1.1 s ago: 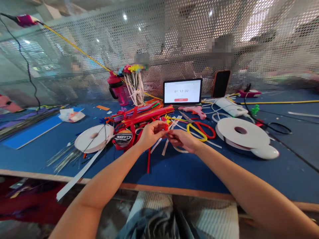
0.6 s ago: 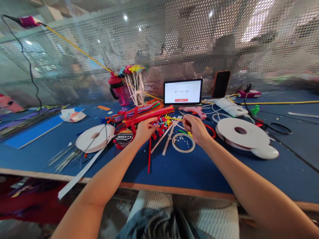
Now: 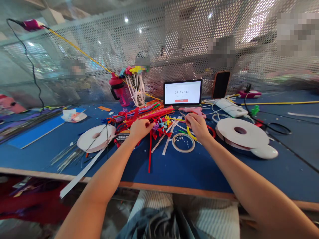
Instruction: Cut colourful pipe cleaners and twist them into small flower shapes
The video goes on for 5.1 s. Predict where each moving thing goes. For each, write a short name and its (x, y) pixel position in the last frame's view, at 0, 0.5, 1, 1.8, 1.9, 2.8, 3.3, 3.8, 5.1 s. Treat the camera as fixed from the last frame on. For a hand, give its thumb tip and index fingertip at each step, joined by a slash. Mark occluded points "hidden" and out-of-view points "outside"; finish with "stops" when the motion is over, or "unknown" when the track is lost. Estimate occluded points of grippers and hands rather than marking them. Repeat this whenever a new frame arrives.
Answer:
red pipe cleaner: (150, 153) (143, 149) (166, 131) (167, 132) (167, 132) (167, 131) (167, 131) (169, 132) (167, 133)
left hand: (153, 124)/(150, 126) (152, 122)/(152, 120) (164, 130)/(167, 120) (166, 129)/(166, 131) (167, 129)/(166, 130) (168, 129)/(166, 132) (168, 128)/(165, 132) (168, 129)/(165, 133) (169, 130)/(167, 136)
right hand: (187, 117)/(187, 123) (179, 122)/(178, 114) (172, 125)/(174, 130) (169, 130)/(170, 131) (168, 131)/(170, 132) (168, 130)/(170, 132) (168, 132)/(168, 131) (172, 134)/(169, 133) (173, 134)/(170, 136)

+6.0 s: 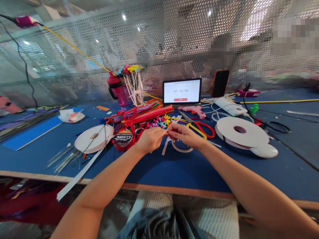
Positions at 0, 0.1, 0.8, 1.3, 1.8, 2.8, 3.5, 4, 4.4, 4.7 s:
left hand: (167, 136)/(168, 136) (167, 134)/(167, 137) (167, 134)/(167, 138) (167, 134)/(167, 137) (169, 130)/(167, 135) (170, 132)/(171, 136) (169, 132)/(169, 134) (169, 133)/(169, 136) (169, 132)/(167, 136) (165, 127)/(164, 131)
right hand: (169, 132)/(170, 136) (170, 131)/(170, 135) (170, 131)/(171, 135) (170, 130)/(171, 135) (173, 126)/(173, 125) (174, 123)/(175, 130) (172, 131)/(178, 132) (170, 133)/(174, 135) (168, 132)/(171, 135) (168, 133)/(168, 131)

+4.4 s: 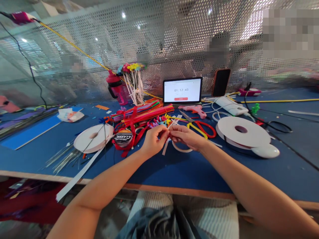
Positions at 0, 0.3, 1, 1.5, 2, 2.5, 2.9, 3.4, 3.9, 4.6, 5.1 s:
red pipe cleaner: (168, 133) (166, 131) (167, 130) (171, 133) (168, 132) (167, 133) (168, 131) (170, 133) (169, 133) (165, 128) (154, 114)
left hand: (169, 132)/(168, 136) (166, 127)/(164, 131) (168, 129)/(167, 131) (171, 133)/(170, 137) (169, 129)/(167, 133) (169, 130)/(167, 133) (170, 131)/(170, 132) (171, 134)/(172, 132) (164, 135)/(169, 135) (164, 137)/(168, 132) (150, 117)/(144, 117)
right hand: (169, 131)/(171, 135) (169, 133)/(169, 131) (170, 132)/(170, 132) (171, 130)/(170, 129) (173, 127)/(171, 123) (170, 133)/(170, 133) (173, 128)/(173, 127) (172, 129)/(172, 130) (170, 137)/(171, 137) (167, 137)/(167, 134) (193, 130)/(200, 127)

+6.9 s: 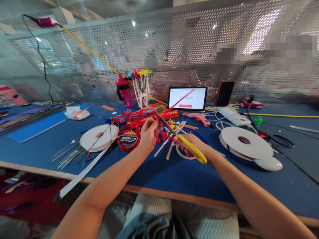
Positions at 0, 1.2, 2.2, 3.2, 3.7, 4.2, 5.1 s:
red pipe cleaner: (172, 107) (173, 104) (177, 103) (157, 121) (154, 121) (151, 121) (175, 137)
yellow and red handled scissors: (177, 135) (177, 135) (177, 136) (196, 122) (198, 131) (204, 132) (204, 132)
left hand: (159, 121)/(155, 122) (158, 120)/(156, 121) (158, 121)/(157, 121) (160, 125)/(161, 124) (155, 129)/(159, 124) (155, 121)/(158, 114) (172, 139)/(174, 138)
right hand: (173, 139)/(181, 147) (175, 140)/(179, 149) (174, 140)/(180, 147) (194, 125)/(201, 128) (196, 130)/(203, 129) (184, 129)/(185, 130) (178, 130)/(180, 135)

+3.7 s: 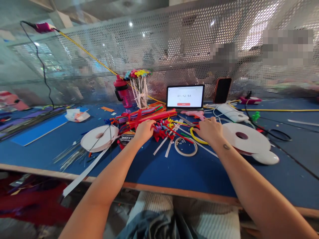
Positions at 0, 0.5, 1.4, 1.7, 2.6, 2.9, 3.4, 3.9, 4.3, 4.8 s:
red pipe cleaner: (152, 120) (149, 120) (172, 135) stops
left hand: (153, 128)/(157, 123) (153, 120)/(155, 113) (169, 136)/(172, 135) (171, 135)/(170, 137) (174, 135)/(170, 136) stops
right hand: (193, 127)/(200, 126) (181, 127)/(182, 128) (175, 128)/(177, 133) (174, 129)/(176, 131) (177, 127)/(179, 132) (178, 127)/(179, 133) (176, 127)/(178, 132) (173, 131)/(177, 132) (175, 129)/(176, 134) (177, 126)/(176, 134)

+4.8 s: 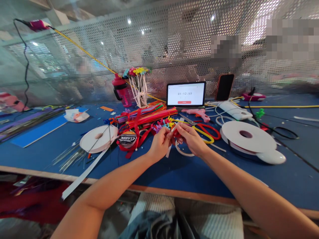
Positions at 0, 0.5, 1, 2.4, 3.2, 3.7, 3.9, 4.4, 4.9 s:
right hand: (178, 126)/(176, 134) (176, 128)/(174, 133) (174, 131)/(174, 131) (173, 135)/(174, 138) (177, 136)/(175, 139) (176, 134)/(174, 138) (176, 138)/(175, 140) (177, 136)/(177, 139) (175, 133)/(177, 139)

